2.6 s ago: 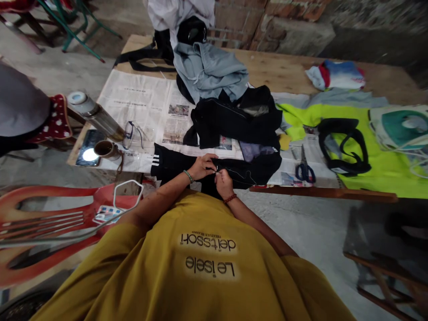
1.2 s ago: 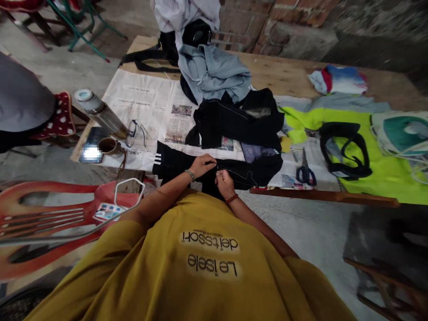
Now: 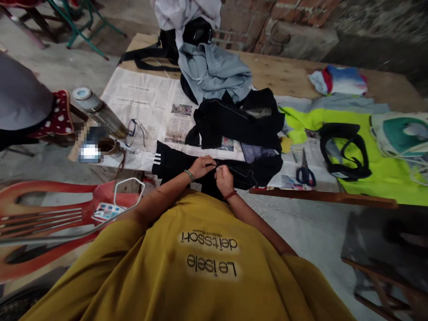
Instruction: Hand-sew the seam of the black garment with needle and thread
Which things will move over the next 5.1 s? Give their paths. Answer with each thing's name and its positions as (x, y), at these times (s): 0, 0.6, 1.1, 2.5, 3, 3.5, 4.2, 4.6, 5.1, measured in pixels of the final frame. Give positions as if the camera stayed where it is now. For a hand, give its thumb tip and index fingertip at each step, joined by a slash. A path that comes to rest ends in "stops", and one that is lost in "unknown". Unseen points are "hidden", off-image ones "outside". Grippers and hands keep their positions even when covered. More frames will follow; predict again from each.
sewing needle with thread: (217, 167) (217, 166) (217, 166) (219, 160) (218, 161) (217, 161) (217, 162) (217, 160) (216, 157)
right hand: (218, 168)/(216, 171) (214, 170)/(214, 173) (217, 166)/(217, 171) (220, 157)/(220, 161) (220, 158)/(219, 162) (219, 158)/(220, 161) (216, 159)/(219, 160) (216, 159)/(219, 158) (219, 155)/(222, 156)

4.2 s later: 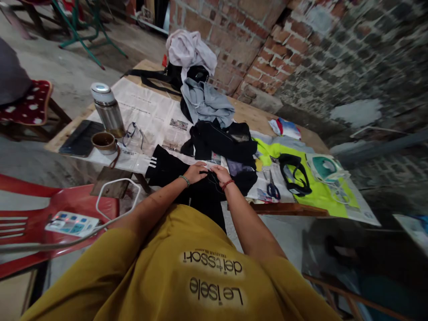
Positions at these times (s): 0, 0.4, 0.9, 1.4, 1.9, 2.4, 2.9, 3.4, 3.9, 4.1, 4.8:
sewing needle with thread: (209, 169) (210, 168) (210, 166) (211, 166) (213, 167) (212, 167) (212, 169) (212, 169) (215, 168) (215, 159) (212, 161)
right hand: (209, 166)/(211, 169) (210, 167)/(211, 167) (213, 164)/(214, 165) (214, 165)/(215, 165) (215, 163)/(216, 164) (213, 163)/(214, 165) (214, 165)/(215, 165) (214, 165)/(215, 166) (217, 160)/(219, 162) (218, 157)/(218, 158) (216, 169)/(211, 170)

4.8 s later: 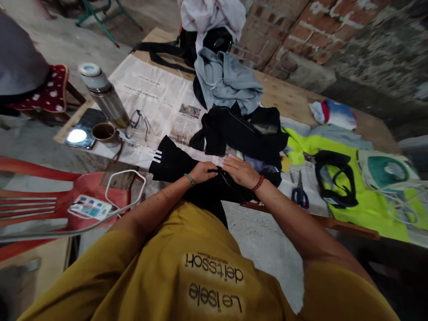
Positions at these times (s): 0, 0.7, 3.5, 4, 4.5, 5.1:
sewing needle with thread: (223, 161) (263, 134) hidden (231, 168) (226, 170) (227, 170)
left hand: (217, 174)/(219, 172) (217, 174)/(218, 171) (216, 174)/(218, 172) (215, 174)/(218, 171) (209, 174)/(212, 170) (206, 179)/(207, 179)
right hand: (227, 171)/(220, 171) (268, 133)/(262, 132) unknown

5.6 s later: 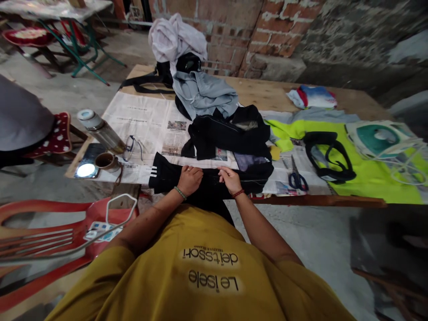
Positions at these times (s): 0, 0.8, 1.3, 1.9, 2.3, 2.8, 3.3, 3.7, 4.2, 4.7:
sewing needle with thread: (219, 169) (218, 170) (265, 166) (267, 171) (240, 165) (212, 168) (211, 170) (209, 172) (208, 166) (208, 171)
right hand: (220, 170)/(217, 168) (219, 169)/(216, 168) (262, 171)/(268, 171) (265, 161)/(266, 170) (241, 165)/(237, 166) (214, 170)/(211, 171) (214, 171)/(211, 174) (214, 173)/(209, 175) (210, 169)/(206, 164) (205, 168)/(209, 170)

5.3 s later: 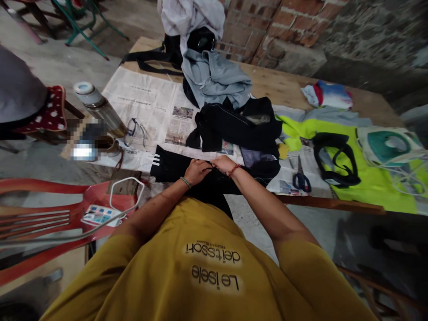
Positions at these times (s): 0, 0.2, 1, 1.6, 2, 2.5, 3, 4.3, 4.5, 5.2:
sewing needle with thread: (212, 163) (212, 163) (211, 164) (225, 146) (234, 161) (213, 174) stops
right hand: (209, 161)/(213, 166) (210, 160)/(213, 166) (210, 161)/(214, 168) (227, 149)/(224, 148) (236, 163)/(233, 161) (212, 174)/(215, 178) (213, 173)/(214, 177) (215, 172)/(216, 180) stops

